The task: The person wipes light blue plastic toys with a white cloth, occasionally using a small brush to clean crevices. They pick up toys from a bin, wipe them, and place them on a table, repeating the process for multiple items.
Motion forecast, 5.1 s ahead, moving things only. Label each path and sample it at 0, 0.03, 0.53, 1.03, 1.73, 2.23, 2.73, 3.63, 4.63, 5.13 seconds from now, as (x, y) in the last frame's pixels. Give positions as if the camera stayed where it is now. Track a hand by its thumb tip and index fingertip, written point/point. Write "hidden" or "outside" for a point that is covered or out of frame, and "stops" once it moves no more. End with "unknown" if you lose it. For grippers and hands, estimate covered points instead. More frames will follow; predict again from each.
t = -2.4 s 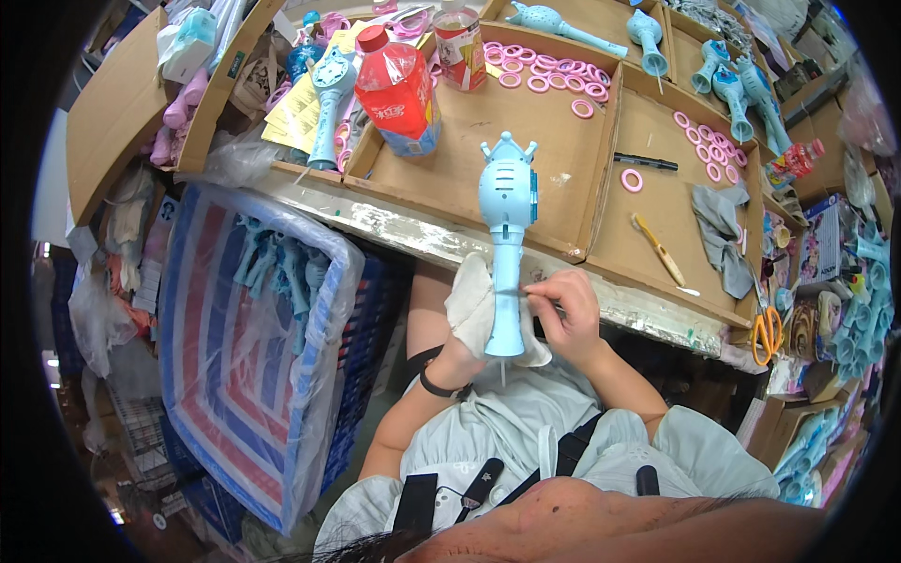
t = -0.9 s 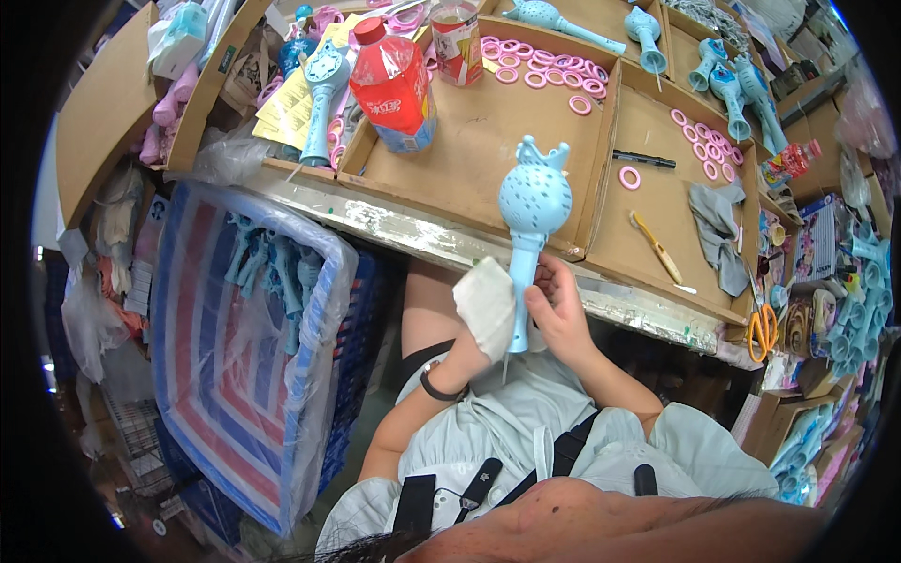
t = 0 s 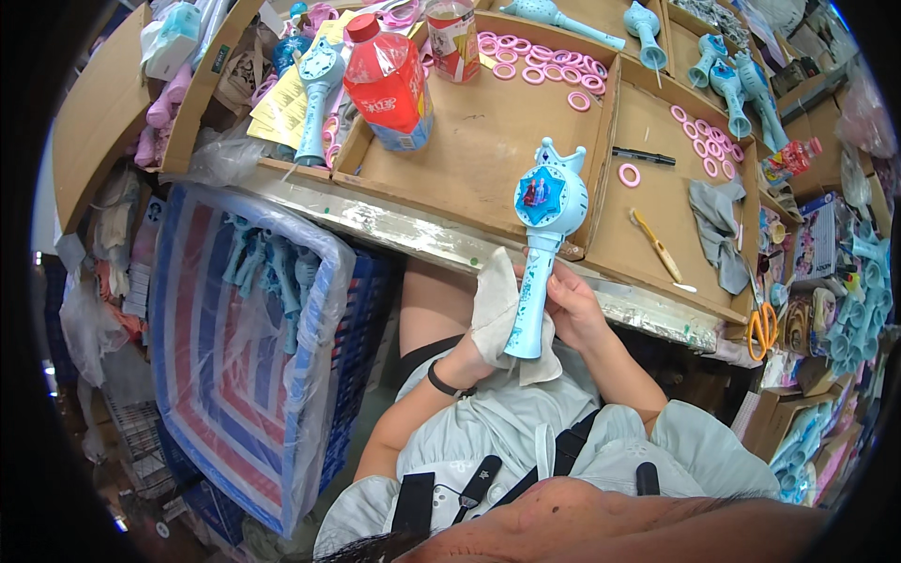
light blue toy wand with crown: (542, 242) (542, 242) (558, 229) (546, 235) (602, 271) (601, 272) (599, 267) (653, 228) (591, 4) hidden
white cloth: (500, 312) (500, 313) (489, 324) (449, 334) (475, 326) (478, 330) (480, 330) (419, 294) (211, 364) (209, 381)
left hand: (539, 290)/(530, 287) (537, 289)/(531, 287) (506, 290)/(505, 272) (474, 304)/(491, 281) (489, 299)/(505, 281) (487, 298)/(503, 283) (487, 299)/(505, 282) (342, 285)/(445, 251) (197, 407)/(191, 361) (197, 412)/(191, 359)
right hand: (546, 284)/(525, 256) (545, 285)/(526, 256) (579, 236)/(537, 224) (529, 274)/(514, 240) (517, 307)/(537, 234) (515, 307)/(527, 236) (512, 309)/(532, 237) (633, 253)/(632, 189) (630, 9)/(639, 5) (295, 295)/(287, 297)

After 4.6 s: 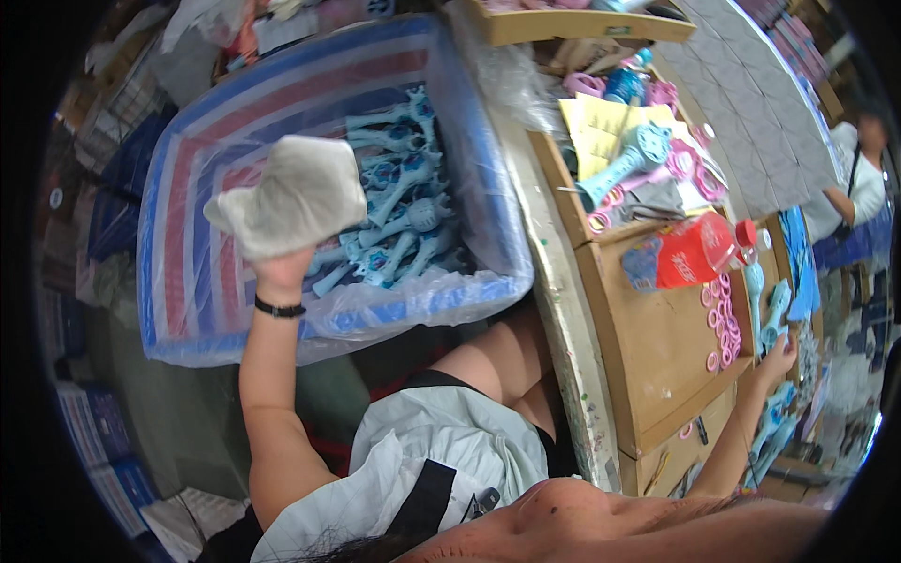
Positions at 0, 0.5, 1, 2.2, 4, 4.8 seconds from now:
light blue toy wand with crown: hidden hidden hidden (364, 213) (590, 389) (606, 379)
white cloth: (291, 197) (265, 202) (282, 204) (346, 217) (553, 429) (535, 439)
left hand: (225, 207)/(278, 168) (216, 204)/(273, 161) (235, 198)/(299, 161) (349, 191)/(394, 192) (576, 434)/(587, 418) (555, 428)/(567, 415)
right hand: (784, 335)/(789, 336) (414, 234)/(405, 225) (395, 225)/(407, 213) (394, 331)/(387, 303) (638, 379)/(645, 347) (641, 366)/(644, 339)

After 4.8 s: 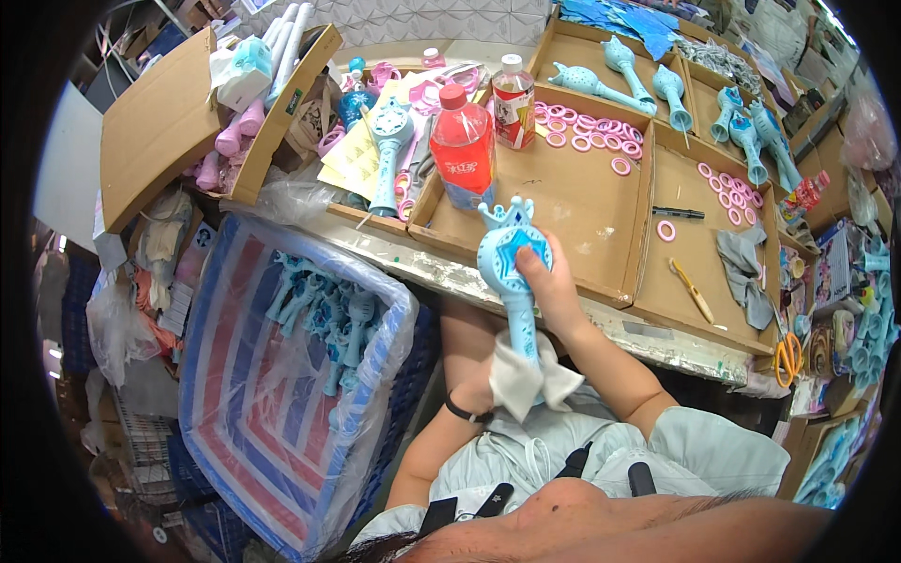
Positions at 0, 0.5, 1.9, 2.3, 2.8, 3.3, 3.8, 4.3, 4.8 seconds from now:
light blue toy wand with crown: (518, 289) (530, 291) (522, 291) (512, 299) (500, 367) (493, 372) (469, 329) (471, 335) (483, 327)
white cloth: (528, 377) (529, 395) (503, 364) (453, 334) (448, 369) (432, 370) (431, 349) (421, 331) (419, 332)
left hand: (527, 357)/(537, 337) (526, 359)/(540, 361) (478, 337)/(522, 326) (427, 323)/(473, 291) (435, 343)/(464, 315) (458, 333)/(473, 313) (422, 326)/(437, 301) (410, 314)/(450, 296) (429, 318)/(449, 293)
right hand: (513, 257)/(519, 231) (567, 245)/(527, 235) (533, 318)/(501, 296) (520, 344)/(531, 317) (517, 402)/(510, 406) (521, 416)/(523, 407) (492, 362)/(503, 342) (485, 376)/(486, 353) (495, 359)/(509, 341)

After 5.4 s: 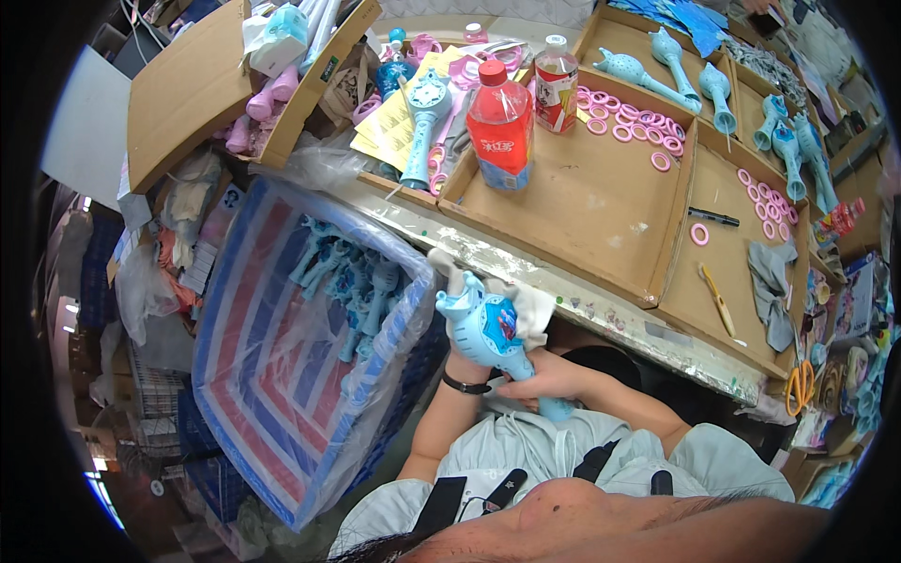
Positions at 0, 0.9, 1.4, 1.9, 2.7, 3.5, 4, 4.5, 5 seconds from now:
light blue toy wand with crown: (497, 342) (532, 353) (535, 358) (528, 354) (533, 335) (524, 350) (521, 292) (574, 334) (575, 330)
white cloth: (521, 307) (488, 320) (503, 333) (479, 332) (461, 339) (459, 340) (488, 336) (541, 334) (538, 331)
small metal blade: (669, 334) (669, 334) (669, 334) (669, 334) (669, 334) (669, 334) (669, 334) (673, 341) (656, 284)
left hand: (443, 284)/(478, 262) (491, 311)/(511, 307) (502, 325)/(511, 318) (481, 324)/(489, 321) (448, 313)/(516, 298) (489, 331)/(505, 305) (473, 301)/(507, 281) (556, 307)/(574, 320) (579, 344)/(579, 324)
right hand: (504, 395)/(498, 383) (542, 391)/(554, 370) (545, 391)/(556, 371) (543, 391)/(556, 370) (540, 363)/(550, 338) (549, 352)/(551, 338) (530, 356)/(546, 318) (655, 366)/(667, 344) (656, 311)/(660, 299)

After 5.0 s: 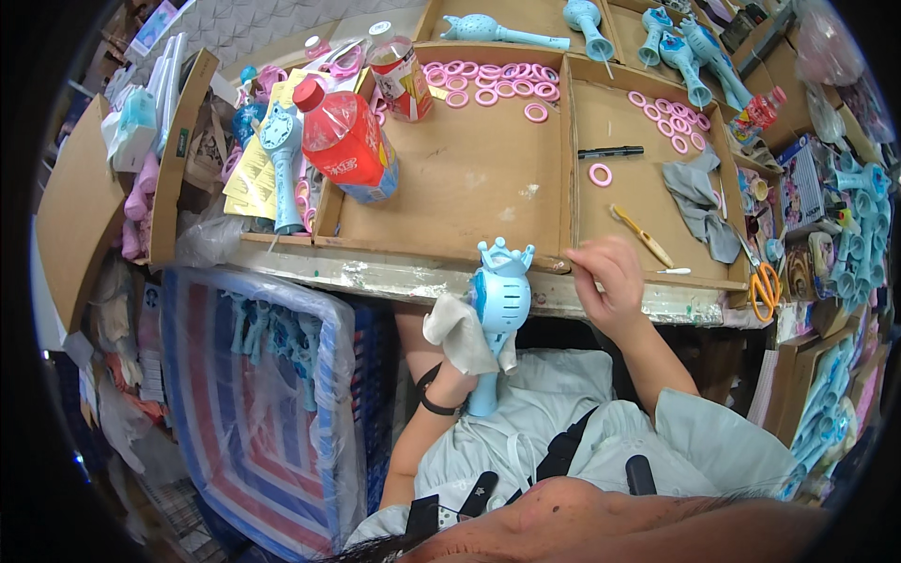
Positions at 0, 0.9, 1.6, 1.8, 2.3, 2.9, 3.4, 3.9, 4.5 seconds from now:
light blue toy wand with crown: (497, 318) (499, 320) (499, 321) (499, 321) (498, 320) (456, 334) (485, 341) (482, 339) (409, 304)
white cloth: (459, 332) (468, 337) (481, 345) (481, 345) (481, 344) (457, 374) (444, 354) (444, 365) (395, 337)
small metal blade: (555, 258) (529, 254) (534, 252) (534, 254) (534, 253) (575, 281) (574, 291) (584, 293) (584, 293)
left hand: (506, 330)/(499, 311) (514, 331)/(499, 312) (500, 342)/(498, 334) (502, 346)/(501, 328) (500, 342)/(496, 326) (423, 323)/(475, 301) (432, 306)/(488, 298) (486, 355)/(476, 321) (358, 307)/(402, 280)
right hand: (572, 275)/(570, 264) (550, 250)/(545, 240) (556, 255)/(553, 245) (549, 261)/(546, 256) (554, 254)/(553, 246) (588, 289)/(584, 282) (579, 298)/(581, 292) (491, 311)/(468, 278) (490, 374)/(486, 342)

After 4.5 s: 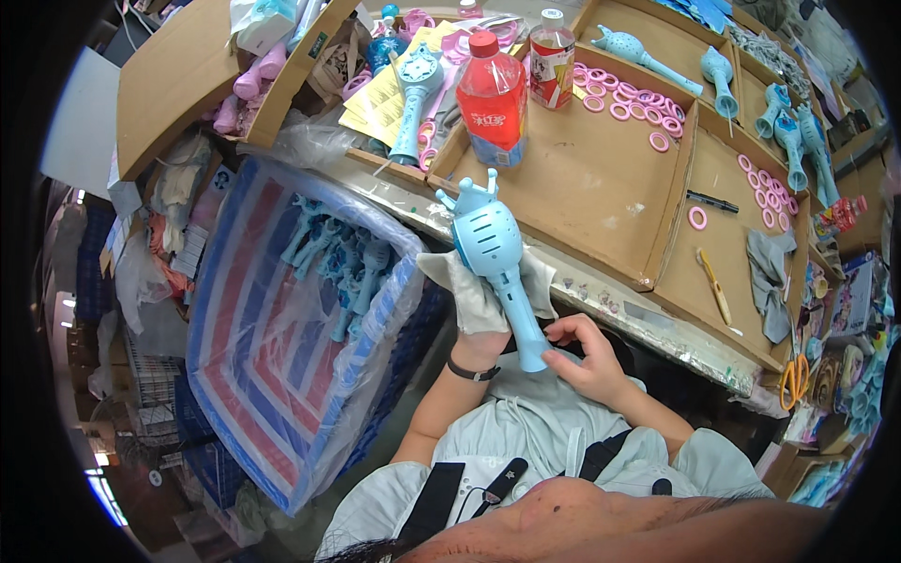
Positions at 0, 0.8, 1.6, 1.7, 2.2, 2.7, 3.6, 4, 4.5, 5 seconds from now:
light blue toy wand with crown: (500, 267) (504, 286) (557, 294) (554, 296) (546, 299) (550, 338) (523, 314) (684, 81) (678, 55) (678, 55)
white cloth: (476, 293) (460, 283) (487, 287) (487, 289) (482, 289) (491, 311) (459, 295) (479, 298) (508, 328) (525, 365)
left hand: (452, 252)/(502, 242) (440, 255)/(479, 230) (517, 275)/(520, 244) (517, 277)/(511, 243) (515, 297)/(522, 263) (532, 314)/(537, 297) (444, 279)/(482, 257) (434, 277)/(484, 257) (469, 294)/(526, 289) (523, 349)/(534, 310)
right hand: (545, 360)/(551, 329) (557, 351)/(531, 342) (563, 329)/(540, 316) (558, 335)/(540, 318) (546, 344)/(538, 324) (538, 352)/(536, 318) (559, 376)/(560, 340) (689, 128)/(672, 138) (622, 105)/(626, 87) (449, 344)/(444, 326)

